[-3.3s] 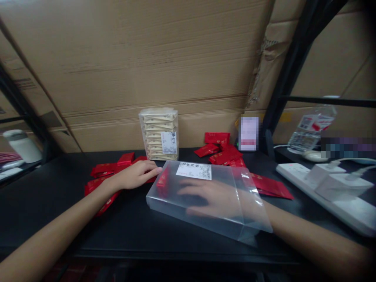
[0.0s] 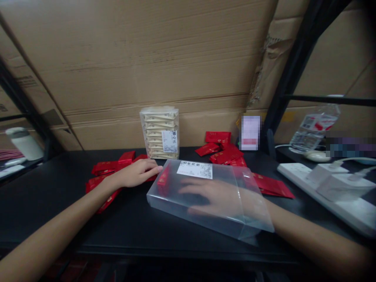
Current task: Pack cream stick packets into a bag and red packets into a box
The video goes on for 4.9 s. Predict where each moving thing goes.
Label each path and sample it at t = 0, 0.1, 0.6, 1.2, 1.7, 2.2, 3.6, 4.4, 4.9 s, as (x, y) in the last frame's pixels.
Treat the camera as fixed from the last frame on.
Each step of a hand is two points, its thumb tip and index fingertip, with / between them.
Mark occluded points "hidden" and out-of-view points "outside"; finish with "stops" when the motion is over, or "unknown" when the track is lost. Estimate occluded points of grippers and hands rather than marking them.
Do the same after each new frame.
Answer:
translucent plastic box with white label: (205, 195) (205, 195) (205, 195) (205, 195) (205, 195) (205, 195) (206, 205) (207, 201) (206, 196)
left hand: (162, 169)/(158, 178) (163, 170)/(159, 178) (163, 170)/(158, 179) (164, 171)/(161, 178) (164, 171)/(160, 179) (163, 172)/(159, 179) (162, 172)/(159, 180) (162, 178)/(170, 160) (161, 178)/(172, 160)
right hand: (192, 215)/(177, 195) (192, 215)/(177, 195) (192, 215)/(178, 195) (193, 216)/(180, 195) (194, 215)/(181, 195) (193, 215)/(180, 195) (189, 226)/(174, 204) (192, 229)/(175, 190) (194, 201)/(187, 195)

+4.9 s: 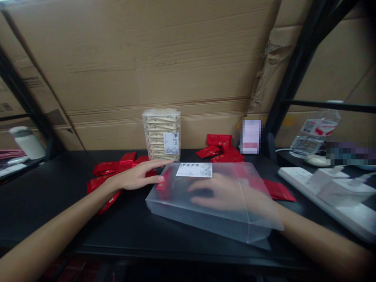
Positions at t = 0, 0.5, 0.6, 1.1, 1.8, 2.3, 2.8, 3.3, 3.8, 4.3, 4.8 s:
translucent plastic box with white label: (208, 198) (201, 178) (199, 176) (185, 187) stops
red packet: (238, 170) (238, 170) (238, 170) (238, 170) (238, 170) (235, 168) (233, 152) (227, 165) (226, 164) stops
left hand: (163, 179)/(174, 162) (163, 182)/(170, 163) (162, 180)/(169, 161) (158, 179)/(165, 164) (160, 171)/(166, 163) (160, 171)/(166, 162) stops
right hand: (195, 203)/(188, 197) (223, 153)/(230, 164) (227, 149)/(232, 159) (219, 162)/(217, 157) (221, 169)/(215, 158) (222, 158)/(218, 154) (232, 140)/(238, 150) (223, 151)/(226, 159) (221, 151)/(224, 157) (215, 158)/(215, 160) (213, 164)/(210, 161)

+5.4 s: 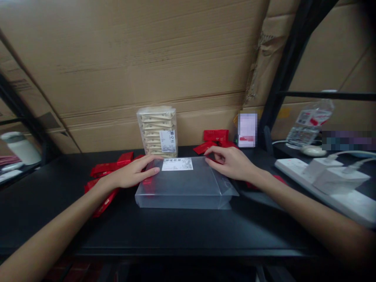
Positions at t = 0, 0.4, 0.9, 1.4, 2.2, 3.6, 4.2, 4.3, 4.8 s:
right hand: (208, 161)/(206, 158) (209, 162)/(207, 158) (208, 163)/(207, 158) (210, 163)/(208, 159) (211, 163)/(208, 158) (213, 158)/(209, 159) (212, 154)/(204, 152) (212, 155)/(203, 153) (210, 161)/(204, 158)

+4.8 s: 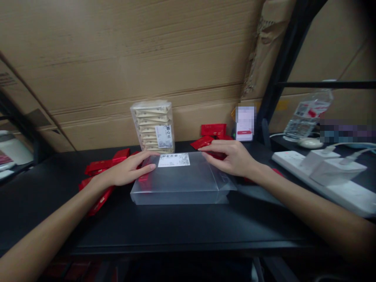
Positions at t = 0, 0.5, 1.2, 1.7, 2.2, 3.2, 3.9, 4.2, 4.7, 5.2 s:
right hand: (206, 156)/(200, 153) (206, 159)/(201, 157) (207, 161)/(205, 158) (207, 161)/(204, 157) (207, 161)/(205, 157) (209, 163)/(209, 159) (208, 161)/(207, 158) (207, 161)/(204, 157) (208, 151)/(200, 148) (215, 149)/(208, 152)

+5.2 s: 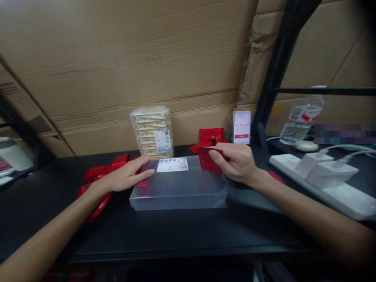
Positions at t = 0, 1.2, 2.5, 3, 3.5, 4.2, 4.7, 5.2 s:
red packet: (210, 159) (210, 164) (200, 163) (199, 164) (195, 163) (194, 164) (194, 165) (196, 176)
right hand: (211, 154)/(205, 157) (209, 160)/(209, 166) (200, 163)/(208, 170) (200, 169)/(193, 162) (204, 170)/(188, 162) (205, 169)/(187, 162) (206, 166)/(186, 163) (197, 172)/(187, 167)

